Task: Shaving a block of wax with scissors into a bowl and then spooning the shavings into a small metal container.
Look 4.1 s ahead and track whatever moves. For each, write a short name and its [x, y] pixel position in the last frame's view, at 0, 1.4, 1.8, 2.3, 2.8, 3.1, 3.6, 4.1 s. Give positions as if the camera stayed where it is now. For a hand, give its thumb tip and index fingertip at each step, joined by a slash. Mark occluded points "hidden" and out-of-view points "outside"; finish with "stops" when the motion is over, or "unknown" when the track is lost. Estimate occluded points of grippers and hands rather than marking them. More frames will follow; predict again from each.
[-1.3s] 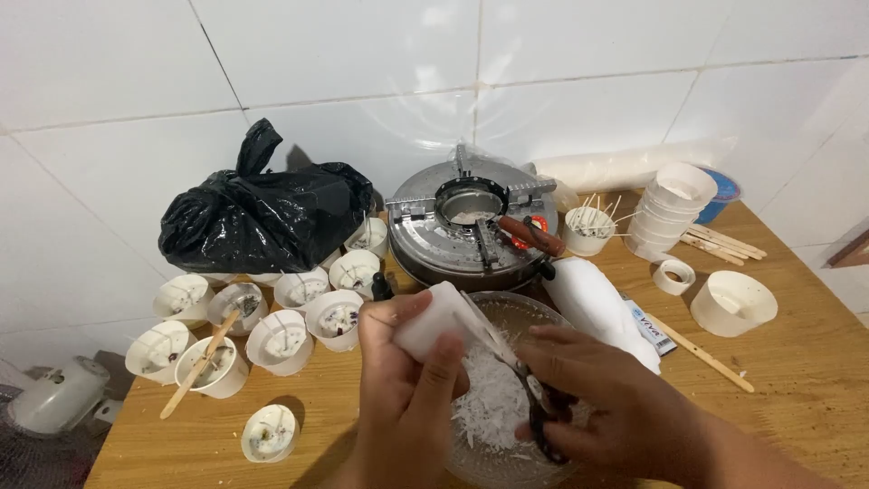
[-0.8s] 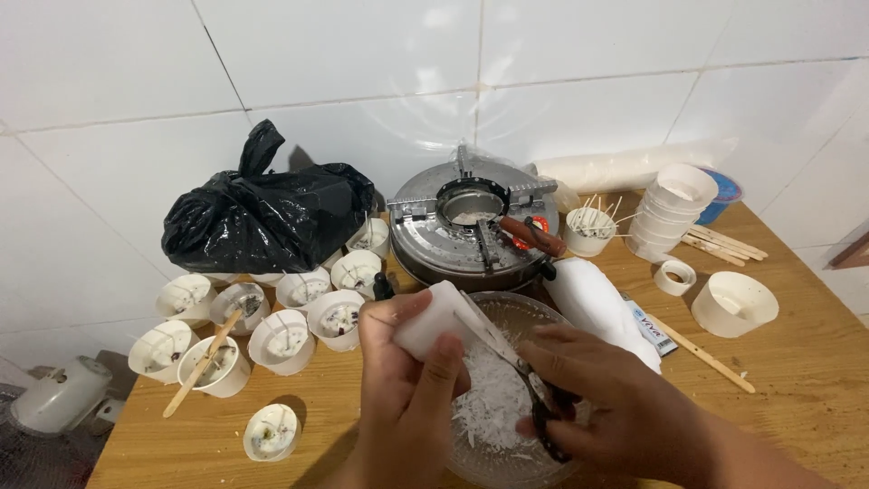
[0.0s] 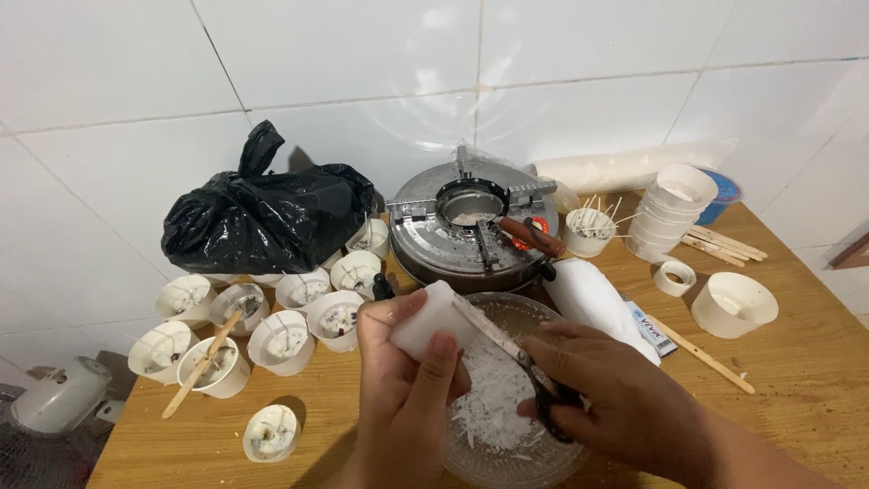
white wax block: [433, 322] [444, 326] [447, 329] [449, 331] stops
left hand: [438, 338]/[422, 310] [454, 344]/[434, 312] [458, 348]/[438, 315] [460, 349]/[441, 316] stops

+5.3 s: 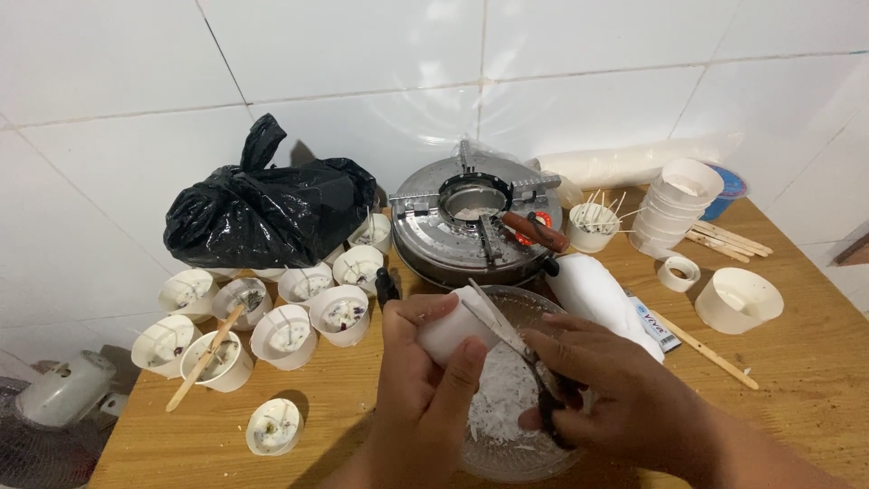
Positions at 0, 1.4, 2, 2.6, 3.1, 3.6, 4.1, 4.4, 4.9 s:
black-handled scissors: [527, 355] [532, 347] [529, 351] [527, 356] [534, 349] [525, 355] [535, 341] [558, 321] [553, 325]
left hand: [471, 346]/[453, 313] [471, 343]/[453, 313] [471, 345]/[451, 311] [473, 345]/[456, 313] [471, 345]/[455, 311] [471, 346]/[451, 313] [466, 339]/[453, 308] [412, 311]/[442, 303] [437, 321]/[448, 294]
right hand: [523, 420]/[503, 335] [530, 394]/[514, 339] [527, 406]/[503, 337] [524, 423]/[510, 338] [528, 390]/[508, 336] [519, 423]/[503, 342] [542, 380]/[518, 326] [545, 373]/[535, 305] [544, 377]/[529, 312]

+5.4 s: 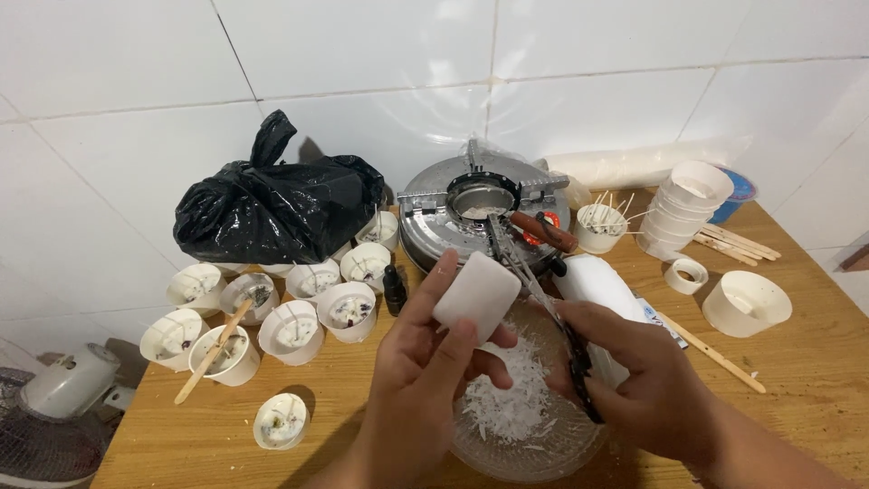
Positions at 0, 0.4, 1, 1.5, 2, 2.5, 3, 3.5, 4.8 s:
white wax block: [477, 296] [474, 303] [478, 319] [471, 316] stops
black-handled scissors: [559, 321] [549, 330] [540, 352] [536, 351] [538, 347] [540, 346] [538, 358] [537, 342] [538, 345]
left hand: [466, 322]/[453, 254] [467, 330]/[452, 256] [481, 355]/[463, 260] [474, 345]/[460, 263] stops
right hand: [557, 375]/[546, 315] [546, 379]/[536, 296] [530, 420]/[525, 322] [530, 403]/[524, 324] [535, 395]/[526, 329] [545, 380]/[525, 324] [531, 420]/[518, 342] [544, 384]/[525, 325] [547, 385]/[523, 328]

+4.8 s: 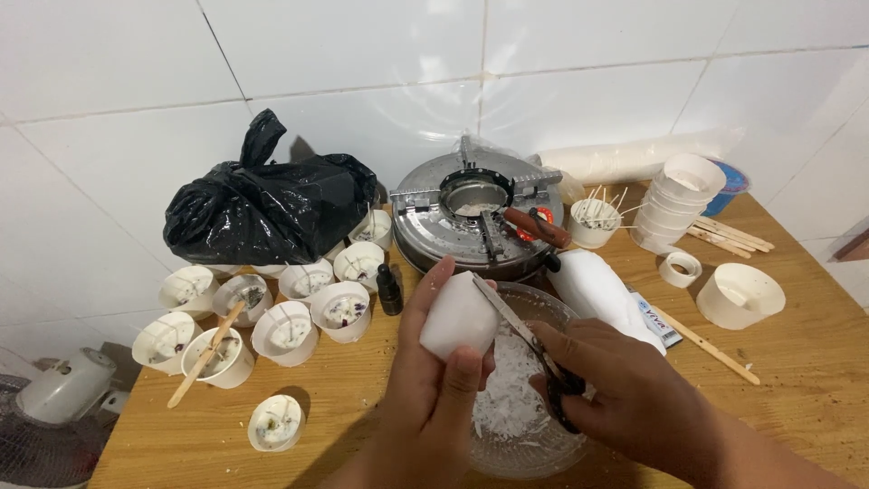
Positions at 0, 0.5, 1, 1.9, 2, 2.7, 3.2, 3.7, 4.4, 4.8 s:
white wax block: [459, 316] [461, 318] [463, 319] [465, 320] [467, 320] [474, 326] stops
black-handled scissors: [532, 342] [533, 350] [534, 353] [534, 350] [532, 355] stops
left hand: [467, 346]/[447, 264] [471, 347]/[452, 265] [472, 349]/[455, 267] [475, 351]/[458, 268] [479, 351]/[461, 267] [486, 365]/[460, 271] [483, 357]/[464, 269] [482, 357]/[471, 272] [487, 360]/[469, 273] [490, 360]/[468, 269]
right hand: [542, 382]/[516, 326] [526, 396]/[510, 339] [527, 403]/[510, 335] [530, 396]/[512, 332] [526, 420]/[507, 332] [528, 424]/[501, 333] [526, 422]/[504, 335] [526, 408]/[507, 331] [521, 422]/[504, 333] [524, 419]/[504, 330]

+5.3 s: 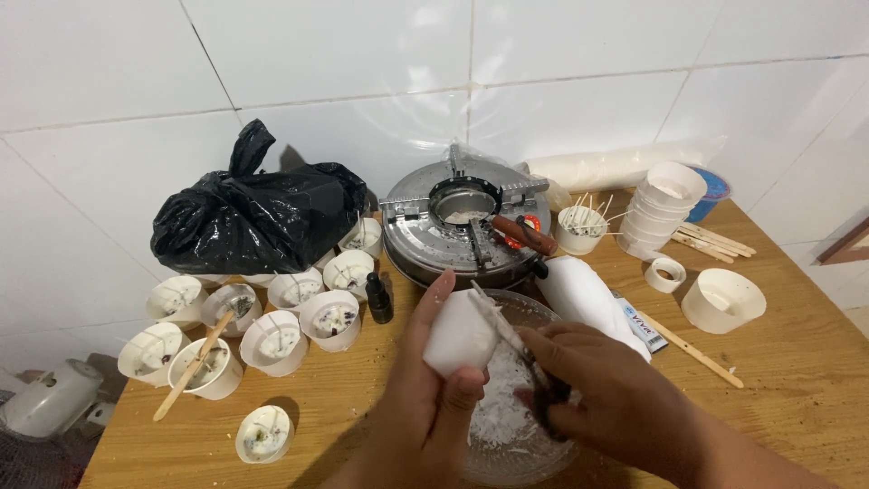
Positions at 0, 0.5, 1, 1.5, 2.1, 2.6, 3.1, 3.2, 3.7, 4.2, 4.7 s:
right hand: [525, 397]/[504, 333] [511, 409]/[501, 333] [521, 385]/[499, 328] [508, 438]/[489, 334] [504, 423]/[482, 338] [518, 394]/[499, 329] [501, 430]/[481, 338] [515, 402]/[492, 329] [507, 412]/[484, 334] [517, 410]/[492, 329] [518, 388]/[500, 329]

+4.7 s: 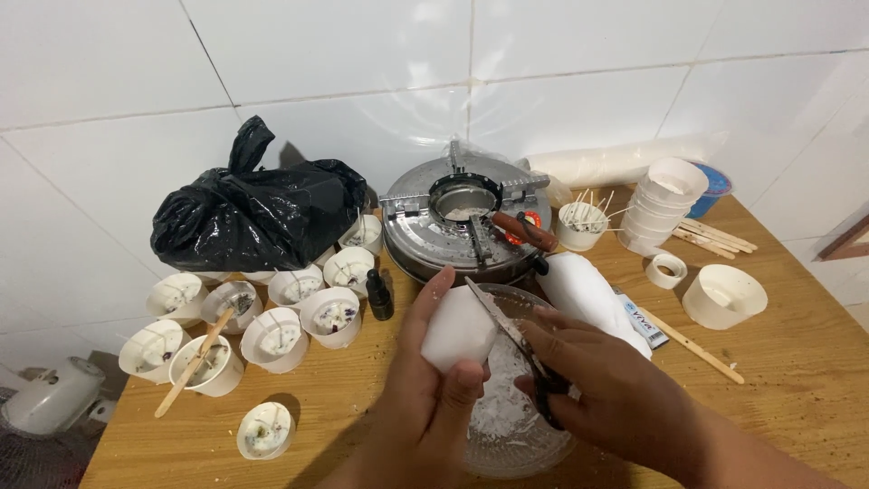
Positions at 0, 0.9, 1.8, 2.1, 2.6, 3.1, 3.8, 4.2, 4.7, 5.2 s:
white wax block: [459, 330] [459, 329] [448, 326] [441, 326] [438, 323] [437, 324] [441, 326] [443, 325] [450, 331] [452, 331]
left hand: [472, 363]/[450, 274] [463, 358]/[451, 275] [398, 314]/[468, 297] [424, 313]/[469, 300] [422, 312]/[446, 342] [419, 312]/[449, 340] [424, 314]/[457, 325] [428, 314]/[448, 345] [443, 318]/[452, 353] [446, 318]/[473, 338]
right hand: [521, 385]/[503, 326] [520, 433]/[492, 342] [533, 405]/[514, 330] [524, 410]/[501, 331] [521, 392]/[509, 352] [539, 387]/[511, 336] [520, 398]/[498, 340] [525, 385]/[507, 334] [521, 400]/[500, 334] [530, 384]/[509, 334]

